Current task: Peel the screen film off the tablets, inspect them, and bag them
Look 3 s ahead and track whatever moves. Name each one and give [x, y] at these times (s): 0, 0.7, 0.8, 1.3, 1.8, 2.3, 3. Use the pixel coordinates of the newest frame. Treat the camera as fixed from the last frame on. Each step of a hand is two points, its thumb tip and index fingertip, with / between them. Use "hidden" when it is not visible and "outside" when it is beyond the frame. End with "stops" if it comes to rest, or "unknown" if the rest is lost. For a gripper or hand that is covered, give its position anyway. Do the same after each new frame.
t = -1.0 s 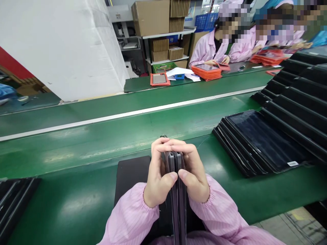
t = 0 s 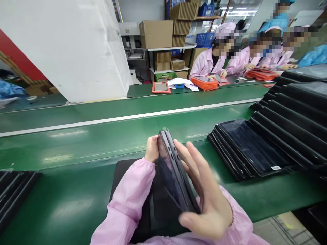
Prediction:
gray tablet in clear film: [171, 176] [169, 175] [167, 177] [171, 170] [182, 159] [181, 161] [181, 162]
gray tablet in clear film: [180, 173] [176, 174] [174, 176] [179, 169] [195, 156] [194, 159] [194, 161]
right hand: [175, 213]/[187, 142] [165, 196]/[169, 139] [165, 201]/[168, 140] [186, 184]/[174, 141] [205, 163]/[185, 138] [204, 166]/[185, 140] [204, 168]/[185, 141]

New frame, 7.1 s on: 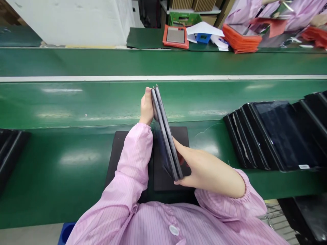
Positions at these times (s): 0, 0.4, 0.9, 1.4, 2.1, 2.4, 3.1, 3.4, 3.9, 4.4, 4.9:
gray tablet in clear film: [162, 136] [163, 137] [165, 143] [168, 145] [173, 152] [175, 155] [176, 162] [177, 169] [188, 171] [184, 154] [180, 161]
gray tablet in clear film: [169, 134] [170, 135] [172, 140] [174, 143] [181, 151] [183, 154] [185, 161] [186, 168] [200, 172] [194, 152] [190, 159]
left hand: [145, 86]/[157, 98] [146, 85]/[158, 97] [149, 85]/[162, 96] [153, 86]/[165, 96] [162, 87]/[174, 99] [165, 88]/[176, 100] [168, 90]/[179, 103] [169, 98]/[184, 109] [194, 128]/[200, 123] [193, 177]/[191, 157] [150, 84]/[180, 112]
right hand: [178, 181]/[166, 135] [180, 182]/[166, 136] [183, 193]/[166, 142] [183, 194]/[168, 145] [183, 188]/[171, 153] [185, 187]/[176, 162] [187, 186]/[181, 169] [190, 190]/[182, 173] [176, 171]/[180, 154] [188, 176]/[178, 165] [191, 180]/[178, 149]

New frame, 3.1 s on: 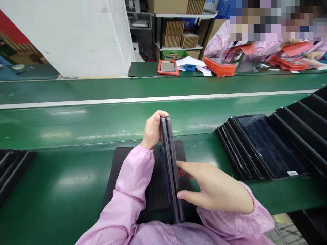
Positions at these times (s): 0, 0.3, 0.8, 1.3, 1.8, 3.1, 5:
gray tablet in clear film: [168, 170] [169, 176] [176, 176] [174, 162] [171, 169] [170, 164] [159, 153]
gray tablet in clear film: [175, 169] [176, 175] [187, 178] [181, 161] [179, 168] [170, 166] [161, 154]
left hand: [157, 113]/[168, 121] [158, 119]/[171, 126] [173, 140]/[183, 136] [175, 176]/[180, 165] [144, 110]/[168, 129] [147, 185]/[159, 165] [151, 179]/[157, 165]
right hand: [180, 194]/[174, 178] [183, 198]/[175, 182] [169, 179]/[171, 164] [178, 183]/[171, 173] [183, 188]/[170, 159] [182, 163]/[186, 148] unknown

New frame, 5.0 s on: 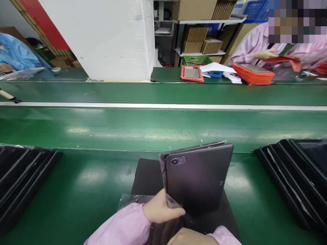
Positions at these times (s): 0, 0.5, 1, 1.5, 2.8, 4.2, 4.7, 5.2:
gray tablet in clear film: [193, 177] [184, 179] [183, 188] [148, 181] [150, 190] [153, 189] [152, 193] [163, 216]
gray tablet in clear film: [198, 180] [188, 181] [185, 180] [255, 209] [202, 202] stops
left hand: [188, 215]/[191, 193] [179, 212]/[177, 190] [182, 213]/[175, 192] [146, 191]/[144, 178] [137, 214]/[139, 195] [136, 232]/[138, 221] [132, 221]/[136, 204] unknown

